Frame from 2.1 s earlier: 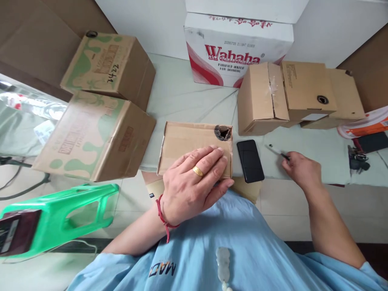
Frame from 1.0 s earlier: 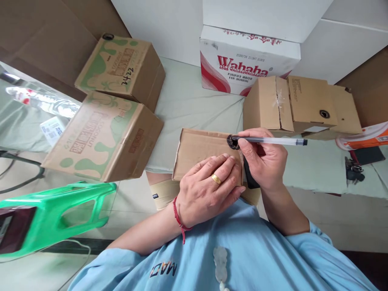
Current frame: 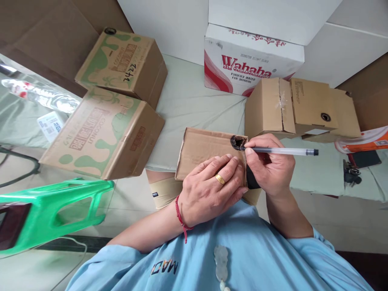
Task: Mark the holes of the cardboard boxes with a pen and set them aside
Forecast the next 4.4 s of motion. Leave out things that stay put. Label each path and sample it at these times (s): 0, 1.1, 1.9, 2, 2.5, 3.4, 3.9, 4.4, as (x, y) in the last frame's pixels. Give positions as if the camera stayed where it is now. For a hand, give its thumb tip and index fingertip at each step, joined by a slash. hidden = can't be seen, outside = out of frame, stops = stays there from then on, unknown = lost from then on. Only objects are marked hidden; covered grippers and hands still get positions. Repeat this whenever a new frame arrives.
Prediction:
small brown cardboard box with a corner hole: (210, 155) (210, 156) (210, 156) (212, 156) (221, 158) (221, 130) (218, 125) (205, 121)
pen with black grip: (279, 151) (286, 148) (285, 159) (285, 163) (289, 163) stops
black smartphone: (252, 178) (252, 178) (252, 178) (252, 178) (263, 167) (272, 167) (339, 165) (293, 146)
left hand: (248, 186)/(244, 168) (247, 188)/(243, 169) (242, 187)/(243, 169) (240, 186)/(244, 173) (221, 187)/(229, 150) (220, 147)/(235, 125) (226, 148)/(237, 140) (223, 149)/(238, 139)
right hand: (247, 149)/(244, 150) (254, 140)/(251, 141) (274, 164)/(285, 175) (276, 168)/(283, 177) (247, 178)/(263, 165) (253, 173)/(268, 162) (250, 169)/(282, 141) (233, 158)/(274, 133)

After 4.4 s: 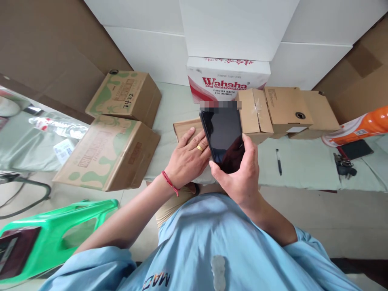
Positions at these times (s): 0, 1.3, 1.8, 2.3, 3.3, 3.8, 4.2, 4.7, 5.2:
small brown cardboard box with a corner hole: (189, 132) (167, 132) (177, 114) (170, 110) (170, 110) (170, 110) (168, 104) stops
small taped cardboard box: (256, 115) (256, 115) (256, 115) (256, 115) (250, 114) (251, 115) (257, 120) (218, 162) (197, 164)
black smartphone: (223, 137) (241, 164) (243, 160) (248, 162) (241, 164) stops
left hand: (208, 154)/(220, 143) (173, 151)/(146, 126) (163, 125)/(162, 134) unknown
right hand: (213, 160)/(240, 134) (239, 177)/(249, 162) (241, 172)/(246, 160) (253, 170)/(257, 162) (244, 134)/(273, 119) (252, 143)/(280, 127) (270, 148)/(294, 137) (248, 158)/(250, 145) (224, 151)/(235, 136)

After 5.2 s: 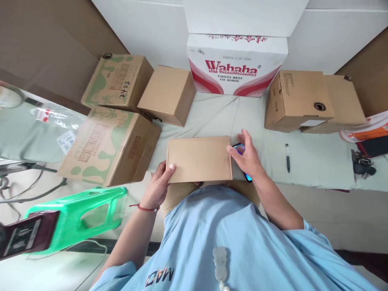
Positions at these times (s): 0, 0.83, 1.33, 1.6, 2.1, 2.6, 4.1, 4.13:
small taped cardboard box: (199, 159) (202, 157) (220, 152) (225, 147) (228, 147) (219, 151) (228, 145) (228, 145)
black smartphone: (242, 155) (264, 154) (272, 156) stops
left hand: (175, 164)/(174, 163) (174, 160)/(177, 164) (175, 161)/(190, 155) (196, 161)/(193, 152) (201, 166)/(199, 155) (195, 160)/(196, 153) (196, 164)/(200, 162) (196, 165)/(200, 162)
right hand: (228, 146)/(241, 129) (259, 163)/(279, 149) (248, 157)/(245, 151) (259, 155)/(253, 153) (262, 156)/(258, 155) (254, 165)/(249, 156) (250, 170)/(247, 166) (251, 170)/(248, 167)

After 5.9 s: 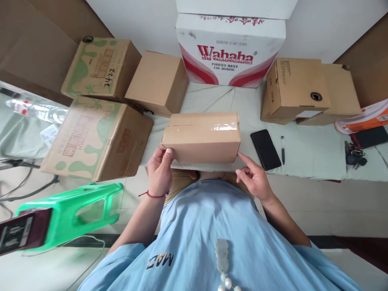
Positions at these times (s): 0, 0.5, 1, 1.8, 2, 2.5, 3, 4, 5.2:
small taped cardboard box: (201, 138) (194, 141) (203, 145) (217, 136) (213, 140) (199, 150) (185, 145) (187, 142) (205, 126)
pen with black grip: (283, 150) (283, 150) (283, 150) (283, 150) (283, 150) (283, 150) (283, 150) (286, 149) (246, 151)
left hand: (173, 148)/(174, 151) (161, 145)/(158, 156) (165, 149)/(170, 152) (194, 178)/(199, 167) (188, 177)/(189, 170) (172, 163)/(160, 146) (155, 144)/(144, 138) (173, 144)/(173, 143) (209, 163)/(204, 145)
right hand: (236, 170)/(234, 154) (234, 183)/(232, 164) (239, 172)/(235, 159) (245, 161)/(246, 156) (242, 164)/(243, 160) (239, 179)/(232, 171) (223, 198)/(211, 182) (287, 158)/(290, 156) (230, 156)/(240, 149)

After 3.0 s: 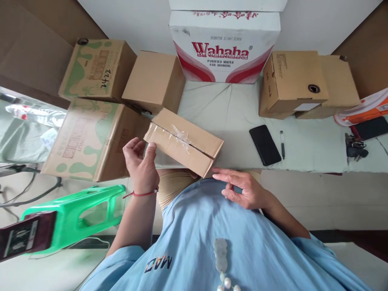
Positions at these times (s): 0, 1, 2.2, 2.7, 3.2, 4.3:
small taped cardboard box: (184, 142) (186, 140) (203, 123) (213, 120) (211, 120) (211, 116)
pen with black grip: (283, 145) (286, 144) (245, 146) (264, 143) (267, 142) (224, 123)
left hand: (154, 142)/(142, 138) (171, 142)/(172, 142) (208, 160)/(203, 143) (211, 172)/(171, 123) (217, 158)/(200, 122) (218, 156)/(202, 125)
right hand: (223, 194)/(211, 178) (287, 152)/(290, 151) (229, 151)/(238, 144) (287, 141)/(264, 140) (240, 140)/(239, 133) (200, 135)/(201, 136)

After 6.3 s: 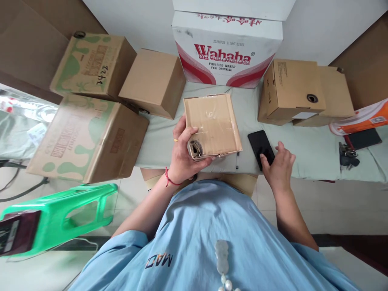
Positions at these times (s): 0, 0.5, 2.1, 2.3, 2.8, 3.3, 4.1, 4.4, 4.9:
small taped cardboard box: (212, 126) (214, 127) (218, 125) (217, 125) (217, 125) (213, 130) (213, 128) (208, 131) (152, 149)
black smartphone: (261, 149) (260, 147) (221, 181) (222, 183) (229, 194) (262, 208) (271, 150) stops
left hand: (216, 160)/(197, 130) (221, 159)/(200, 133) (219, 154)/(219, 138) (219, 156)/(217, 141) (216, 164)/(209, 135) (219, 168)/(205, 134) (197, 135)/(195, 121) (186, 142)/(187, 135) (156, 156)/(133, 139)
right hand: (261, 155)/(277, 141) (253, 158)/(270, 151) (216, 190)/(240, 160) (217, 191)/(242, 161) (220, 193)/(248, 164) (232, 194)/(268, 167) (254, 157)/(274, 142) (217, 161)/(220, 153) (178, 159)/(182, 144)

